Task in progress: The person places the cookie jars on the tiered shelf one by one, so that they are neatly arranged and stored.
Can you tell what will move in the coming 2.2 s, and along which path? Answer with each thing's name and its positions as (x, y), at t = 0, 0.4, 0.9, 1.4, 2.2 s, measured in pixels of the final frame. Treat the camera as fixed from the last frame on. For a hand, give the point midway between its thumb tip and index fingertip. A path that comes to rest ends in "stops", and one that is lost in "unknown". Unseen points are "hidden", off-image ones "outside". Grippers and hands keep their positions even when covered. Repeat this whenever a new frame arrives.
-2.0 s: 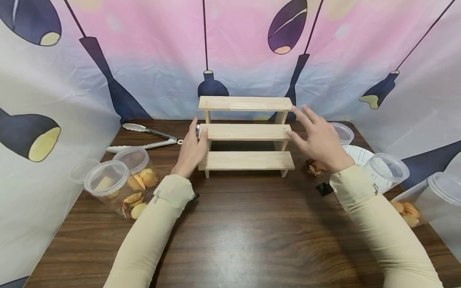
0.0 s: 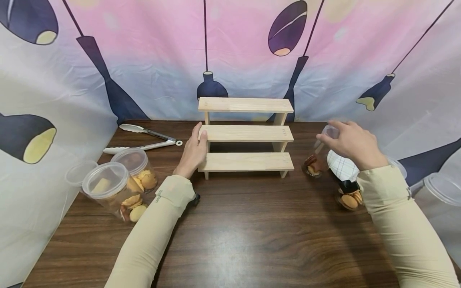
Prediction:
clear jar of dark brown cookies: (324, 149) (325, 148) (326, 146) (328, 134) (318, 105)
right hand: (317, 127) (317, 127) (319, 122) (322, 106) (317, 68)

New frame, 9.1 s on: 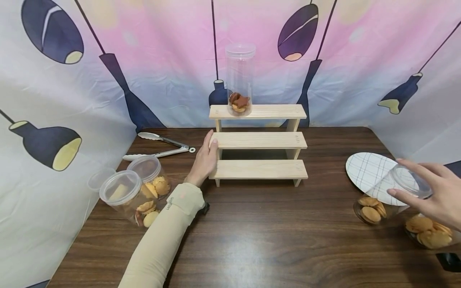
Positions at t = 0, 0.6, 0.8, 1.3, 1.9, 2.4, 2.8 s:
clear jar of golden round cookies: (390, 196) (389, 196) (389, 196) (389, 190) (390, 159) (375, 117) (353, 90)
right hand: (389, 170) (388, 171) (388, 170) (387, 164) (392, 131) (378, 87) (353, 56)

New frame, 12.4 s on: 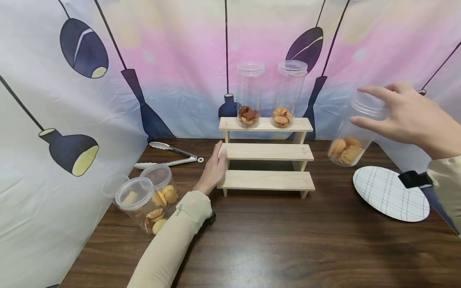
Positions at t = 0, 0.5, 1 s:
clear jar of large pale cookies: (358, 128) (315, 120) (282, 118)
right hand: (354, 101) (308, 93) (268, 92)

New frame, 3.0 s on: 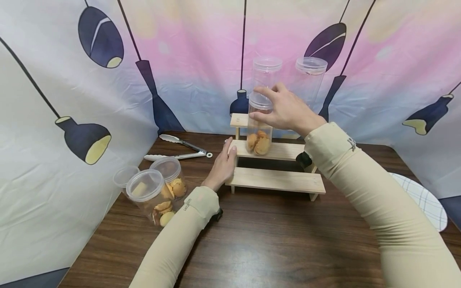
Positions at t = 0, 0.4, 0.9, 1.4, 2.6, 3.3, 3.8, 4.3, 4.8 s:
right hand: (246, 101) (248, 98) (284, 100) (325, 127) (318, 147) stops

